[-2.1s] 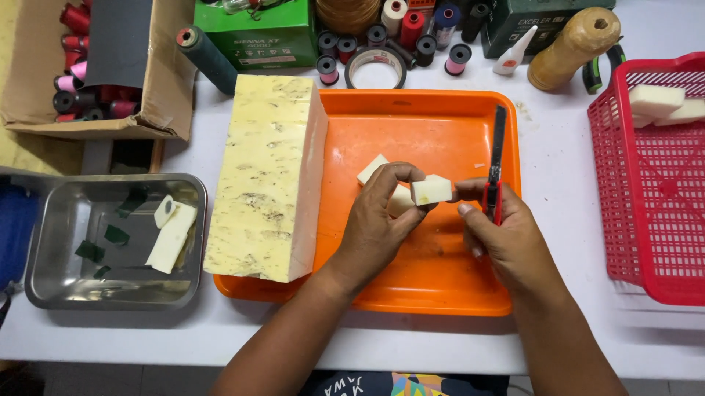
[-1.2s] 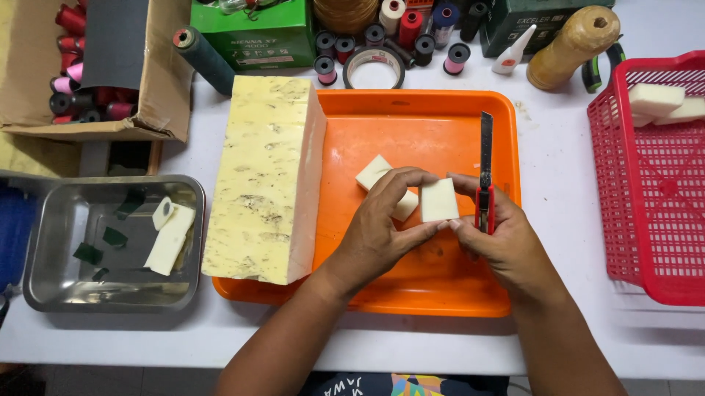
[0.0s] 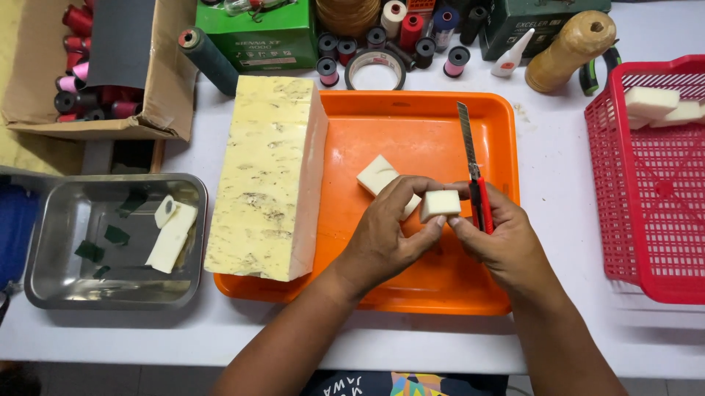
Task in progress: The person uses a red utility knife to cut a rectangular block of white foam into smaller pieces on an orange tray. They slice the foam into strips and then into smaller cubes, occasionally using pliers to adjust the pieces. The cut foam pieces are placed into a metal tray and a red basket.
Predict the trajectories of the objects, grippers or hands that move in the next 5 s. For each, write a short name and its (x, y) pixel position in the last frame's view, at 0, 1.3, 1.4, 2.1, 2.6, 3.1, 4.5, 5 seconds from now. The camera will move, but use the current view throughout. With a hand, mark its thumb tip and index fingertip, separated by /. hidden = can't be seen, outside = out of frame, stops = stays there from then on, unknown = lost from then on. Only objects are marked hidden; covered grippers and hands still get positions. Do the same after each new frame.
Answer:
red utility knife: (476, 178) (466, 199) (464, 198) (444, 182) stops
small white foam piece: (442, 205) (435, 158) stops
left hand: (444, 221)/(441, 187) (428, 175)/(425, 151) (423, 177)/(420, 154) (426, 177)/(424, 150) (425, 173)/(429, 159) (425, 171)/(430, 159) (422, 177)/(422, 148) (427, 173)/(431, 157)
right hand: (456, 225)/(453, 197) (465, 231)/(471, 219) (466, 229)/(473, 217) (453, 229)/(448, 195) (448, 228)/(442, 191) stops

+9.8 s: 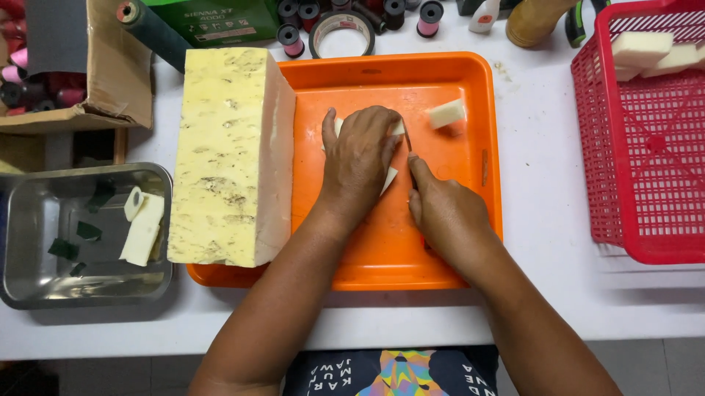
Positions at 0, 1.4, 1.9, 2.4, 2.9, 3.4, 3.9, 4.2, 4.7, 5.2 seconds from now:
red utility knife: (411, 153) (450, 157) (457, 158) (477, 161) (468, 161) (467, 176) (450, 181) (421, 181) (433, 175) (411, 176)
small white foam piece: (398, 128) (392, 127) (392, 127) (392, 127) (392, 127) (392, 127) (392, 127) (392, 127) (394, 118) (392, 100)
white foam slice: (446, 113) (442, 93) stops
rectangular white foam piece: (390, 178) (390, 178) (382, 177) (403, 172) (400, 181) (395, 168) (394, 165) (395, 166) (399, 150) (393, 143)
left hand: (395, 138)/(397, 121) (342, 175)/(324, 122) (382, 208)/(377, 162) (402, 188)/(400, 157) (371, 198)/(390, 174) (387, 187)/(390, 148) (392, 179)/(390, 150) (391, 186)/(388, 151) (390, 163)/(400, 133) (392, 162)/(384, 123)
right hand: (418, 194)/(414, 166) (451, 186)/(454, 165) (458, 184)/(459, 163) (479, 188)/(479, 166) (471, 188)/(471, 164) (471, 204)/(473, 181) (453, 218)/(457, 177) (429, 225)/(425, 185) (439, 215)/(435, 175) (420, 214)/(413, 179)

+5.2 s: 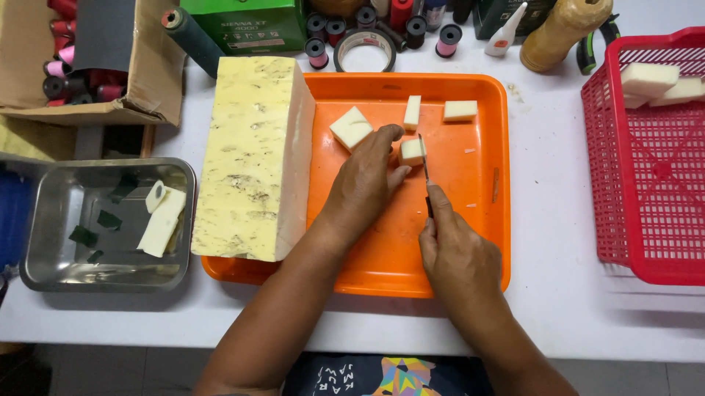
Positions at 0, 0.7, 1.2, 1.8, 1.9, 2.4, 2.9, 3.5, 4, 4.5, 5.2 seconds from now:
left hand: (408, 171)/(404, 133) (409, 162)/(412, 142) (408, 162)/(413, 141) (408, 162)/(415, 141) (408, 163)/(414, 141) (412, 159)/(413, 139) (409, 161)/(414, 141) (409, 159)/(414, 143) (409, 158)/(414, 141) (411, 159)/(413, 142) (421, 161)/(421, 138)

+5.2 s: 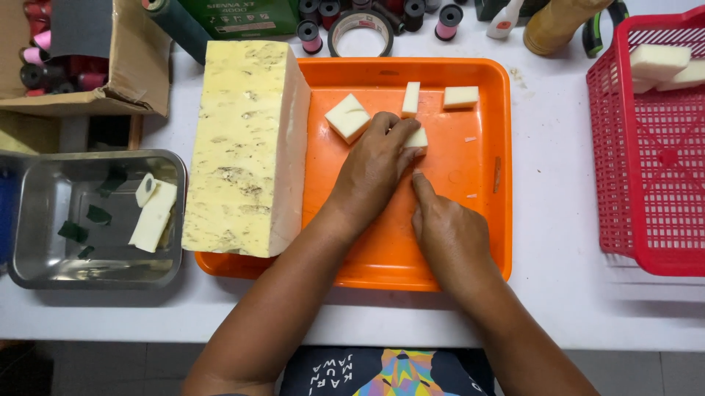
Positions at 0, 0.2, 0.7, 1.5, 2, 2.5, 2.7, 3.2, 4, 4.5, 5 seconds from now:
red utility knife: (415, 168) (416, 167) (417, 166) (518, 199) (470, 176) (463, 176) (458, 177) (452, 177) (447, 178) stops
rectangular white foam piece: (416, 139) (417, 137) (413, 131) (470, 91) (471, 113) stops
square white foam piece: (347, 118) (347, 118) (347, 118) (347, 118) (356, 111) (396, 139) (391, 151) (393, 151) (400, 151) (404, 150) (397, 156)
left hand: (419, 150)/(418, 126) (419, 146)/(419, 125) (410, 135)/(410, 119) (454, 121)/(467, 111) (359, 133)/(332, 75) (403, 158)/(377, 102) (410, 175)/(378, 125) (384, 180)/(377, 129) (393, 173)/(391, 126) (396, 178)/(392, 130) (394, 173)/(398, 113)
right hand: (427, 209)/(419, 179) (428, 208)/(420, 179) (427, 207)/(420, 180) (509, 230)/(522, 180) (467, 210)/(475, 163) (465, 205)/(463, 171) (461, 205)/(459, 169) (456, 207)/(454, 172) (452, 208)/(448, 175) stops

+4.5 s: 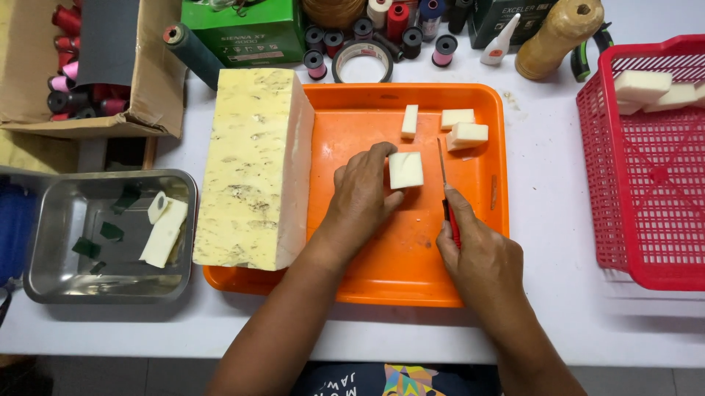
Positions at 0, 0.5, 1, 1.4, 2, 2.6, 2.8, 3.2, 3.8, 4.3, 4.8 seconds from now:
red utility knife: (447, 196) (447, 196) (446, 197) (449, 197) (413, 193) stops
left hand: (398, 197)/(394, 151) (397, 192)/(400, 136) (399, 203)/(384, 145) (403, 208)/(382, 162) (399, 195)/(392, 144) (397, 192)/(399, 154) (397, 192)/(399, 153) (398, 193)/(400, 154) (397, 192)/(398, 153) (397, 193)/(391, 153) (396, 191)/(392, 153)
right hand: (451, 225)/(447, 194) (451, 224)/(447, 194) (450, 226)/(446, 194) (453, 225)/(449, 194) (424, 239)/(416, 200) (418, 237)/(413, 201) stops

